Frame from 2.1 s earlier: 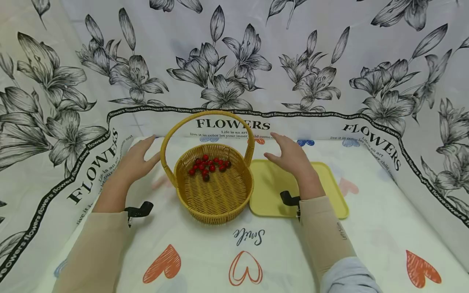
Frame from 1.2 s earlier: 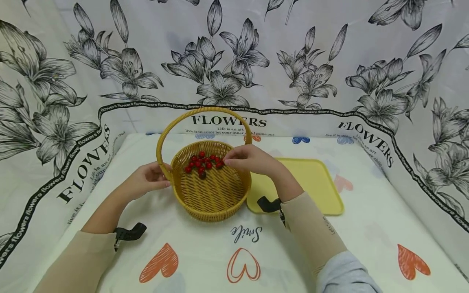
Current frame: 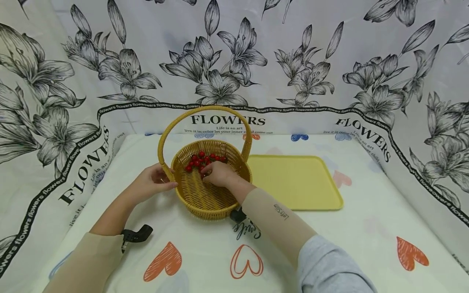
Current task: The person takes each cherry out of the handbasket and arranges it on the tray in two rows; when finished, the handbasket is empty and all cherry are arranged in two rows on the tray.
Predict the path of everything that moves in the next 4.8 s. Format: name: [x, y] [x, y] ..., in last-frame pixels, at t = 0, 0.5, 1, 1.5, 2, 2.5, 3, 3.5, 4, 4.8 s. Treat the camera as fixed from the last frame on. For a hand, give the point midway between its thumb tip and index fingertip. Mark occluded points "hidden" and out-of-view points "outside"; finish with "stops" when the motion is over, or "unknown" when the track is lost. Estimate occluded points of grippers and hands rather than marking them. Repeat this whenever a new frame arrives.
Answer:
dark red cherry: [203, 175] [204, 177] [207, 165] [237, 159] [259, 152] [260, 147] [252, 157] stops
right hand: [196, 177] [198, 180] [200, 169] [233, 162] [255, 153] [255, 148] [247, 158] [247, 159] [247, 154] [257, 131]

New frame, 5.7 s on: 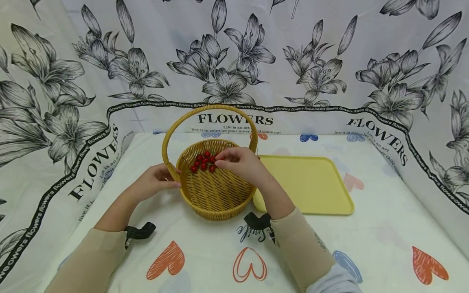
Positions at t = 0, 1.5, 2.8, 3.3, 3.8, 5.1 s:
red cherry: [204, 166] hidden [241, 156] [268, 149] [277, 144] [268, 158]
right hand: [210, 163] [194, 169] [233, 157] [262, 149] [270, 144] [264, 160]

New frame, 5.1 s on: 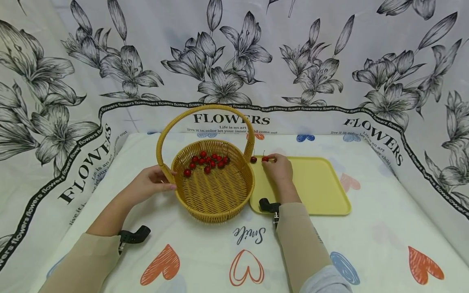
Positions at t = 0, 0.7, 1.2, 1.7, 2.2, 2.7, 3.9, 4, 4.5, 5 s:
red cherry: [203, 154] [203, 154] [203, 154] [203, 154] [203, 154] hidden [197, 153] [200, 154] [225, 162] [256, 151]
right hand: [260, 160] [266, 142] [253, 137] [207, 153] [188, 147] [195, 156] [191, 157] [194, 160] [221, 165] [250, 154]

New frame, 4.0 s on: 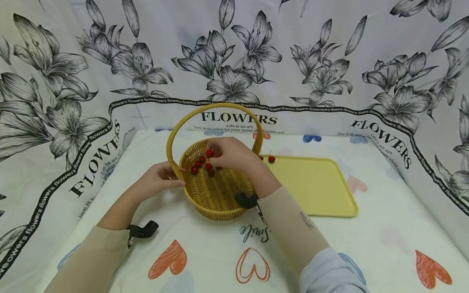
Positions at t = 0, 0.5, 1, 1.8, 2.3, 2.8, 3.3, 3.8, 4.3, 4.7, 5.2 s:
red cherry: [210, 152] [236, 161] [266, 151] [287, 154] [284, 159] stops
right hand: [203, 158] [230, 163] [259, 153] [280, 154] [278, 161] [279, 160] [281, 155] [274, 140] [252, 151] [221, 154] [201, 163]

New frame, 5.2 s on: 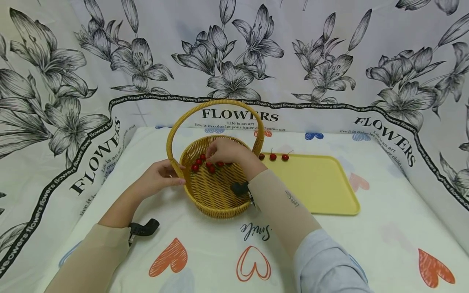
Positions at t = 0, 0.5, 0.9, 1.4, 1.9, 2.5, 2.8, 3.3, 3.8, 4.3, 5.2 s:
red cherry: [212, 170] [212, 171] [215, 168] [220, 163] [264, 151] [298, 148] [297, 155] stops
right hand: [202, 161] [207, 171] [206, 172] [217, 164] [260, 154] [294, 150] [292, 157] [292, 160] [294, 159] [295, 158] [295, 154]

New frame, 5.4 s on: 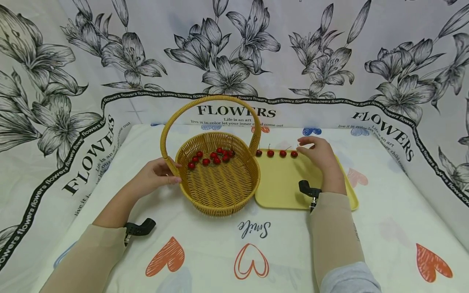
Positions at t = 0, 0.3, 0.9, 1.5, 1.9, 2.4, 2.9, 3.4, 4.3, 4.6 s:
red cherry: [191, 166] [191, 166] [191, 166] [191, 166] [191, 166] [191, 166] [195, 164] [223, 164] [284, 145] [305, 140]
right hand: [294, 144] [285, 134] [237, 152] [196, 142] [183, 165] [188, 167] [193, 169] [219, 167] [281, 148] [300, 142]

